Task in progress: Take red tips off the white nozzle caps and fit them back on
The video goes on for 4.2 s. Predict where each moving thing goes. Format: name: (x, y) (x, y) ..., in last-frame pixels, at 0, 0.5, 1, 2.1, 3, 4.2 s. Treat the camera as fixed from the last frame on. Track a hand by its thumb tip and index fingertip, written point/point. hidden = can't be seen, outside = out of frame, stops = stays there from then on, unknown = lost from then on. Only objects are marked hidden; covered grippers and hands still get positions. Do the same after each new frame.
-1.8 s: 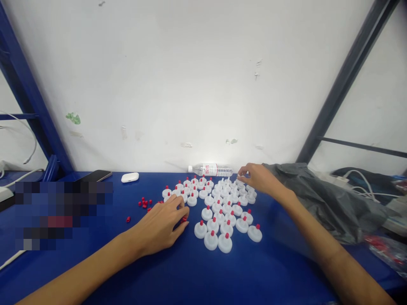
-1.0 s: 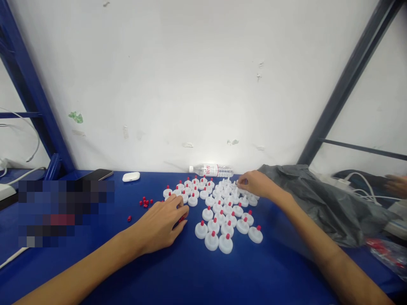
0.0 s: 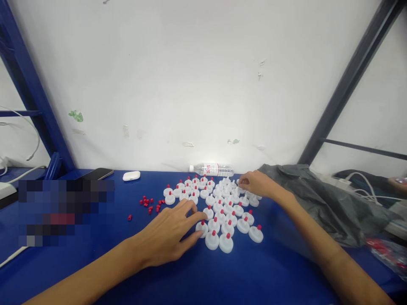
white nozzle cap: (202, 230) (200, 226) (201, 215) (202, 201) (254, 167) (242, 188)
small red tip: (203, 223) (197, 222) (195, 214) hidden hidden hidden
left hand: (199, 233)/(209, 221) (195, 225)/(198, 229) (193, 217)/(194, 222) (199, 196)/(186, 214) (191, 213)/(194, 216) (208, 241)/(220, 230)
right hand: (242, 185)/(241, 188) (243, 185)/(240, 189) (236, 173)/(235, 175) (203, 203)/(197, 195) (250, 167)/(249, 166) (238, 187)/(239, 188)

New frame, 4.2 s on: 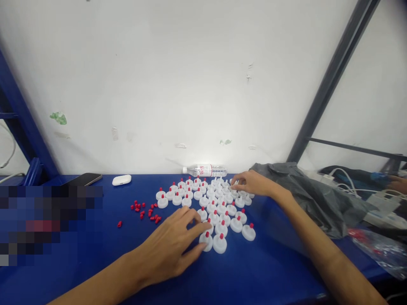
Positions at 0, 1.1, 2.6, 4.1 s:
white nozzle cap: (206, 242) (197, 210) (236, 195) hidden
small red tip: (207, 235) (188, 213) hidden hidden
left hand: (202, 243)/(214, 232) (188, 212)/(185, 222) (180, 220)/(184, 224) (182, 209)/(182, 220)
right hand: (231, 187)/(232, 188) (197, 218)/(195, 205) (237, 199)/(240, 200) (235, 197)/(234, 194)

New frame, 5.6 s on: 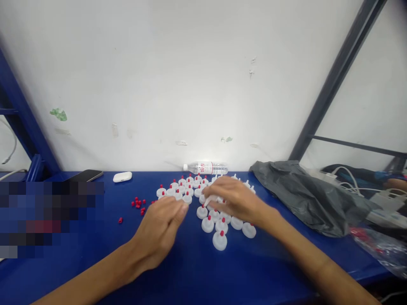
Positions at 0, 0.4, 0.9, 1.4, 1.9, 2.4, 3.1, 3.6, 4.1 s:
white nozzle cap: (209, 201) (244, 184) (243, 193) hidden hidden hidden hidden hidden hidden
white nozzle cap: hidden hidden hidden (230, 192) (220, 189) (204, 221) (233, 201) hidden hidden
white nozzle cap: hidden hidden hidden hidden hidden hidden (222, 199) (222, 199) (213, 203)
left hand: (181, 205)/(174, 225) (184, 212)/(186, 218) (182, 216)/(184, 220) (183, 213)/(186, 217) (184, 208)/(189, 210) (194, 224)/(192, 229) (182, 213)/(185, 217) (181, 216)/(184, 219) (182, 206)/(185, 213)
right hand: (207, 204)/(206, 200) (240, 186)/(243, 186) (241, 193)/(240, 195) (230, 195)/(229, 192) (221, 186)/(220, 186) (194, 247)/(198, 217) (227, 199)/(229, 199) (227, 202)/(226, 203) (215, 203)/(211, 202)

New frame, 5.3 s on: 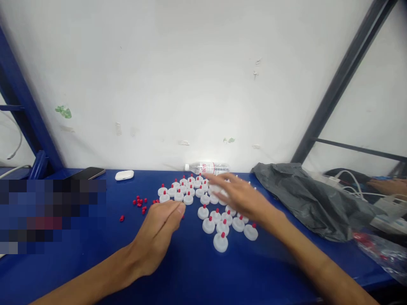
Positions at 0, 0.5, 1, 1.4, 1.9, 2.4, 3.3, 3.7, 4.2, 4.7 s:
white nozzle cap: (203, 213) (203, 213) (203, 213) (208, 201) (200, 217) (213, 187) (212, 205) (211, 206) (208, 207) hidden
white nozzle cap: (209, 226) (209, 226) (209, 226) (209, 226) (209, 226) (209, 226) (209, 226) (209, 226) (209, 226) (200, 207)
small red tip: (210, 219) (210, 219) (210, 219) (210, 219) (210, 219) (210, 219) (210, 219) (210, 219) (210, 219) (205, 208)
left hand: (180, 203)/(172, 228) (186, 218)/(190, 224) (185, 218)/(190, 220) (186, 211)/(194, 207) (191, 214)/(189, 222) (172, 188)/(162, 212) (187, 223)/(192, 224) (188, 223)/(193, 222) (189, 220)/(194, 219) (191, 218)/(193, 219)

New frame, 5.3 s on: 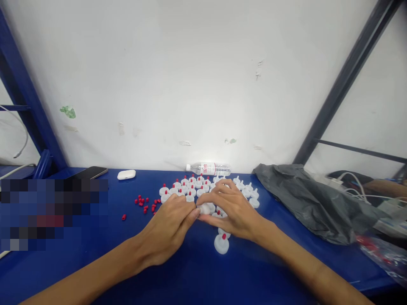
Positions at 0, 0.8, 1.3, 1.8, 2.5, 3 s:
white nozzle cap: (207, 208) (197, 214) stops
white nozzle cap: (217, 218) (217, 218) (213, 219) (208, 206) (223, 190) (207, 223)
small red tip: hidden hidden (215, 213) (207, 208) hidden hidden
left hand: (196, 211)/(191, 228) (189, 225)/(194, 227) (186, 223)/(190, 224) (193, 220)/(195, 221) (187, 209)/(179, 229) (191, 227)/(194, 229)
right hand: (200, 217)/(198, 206) (208, 212)/(208, 206) (216, 220)/(214, 213) (207, 212)/(204, 204) (218, 194)/(216, 188) (211, 214)/(210, 209)

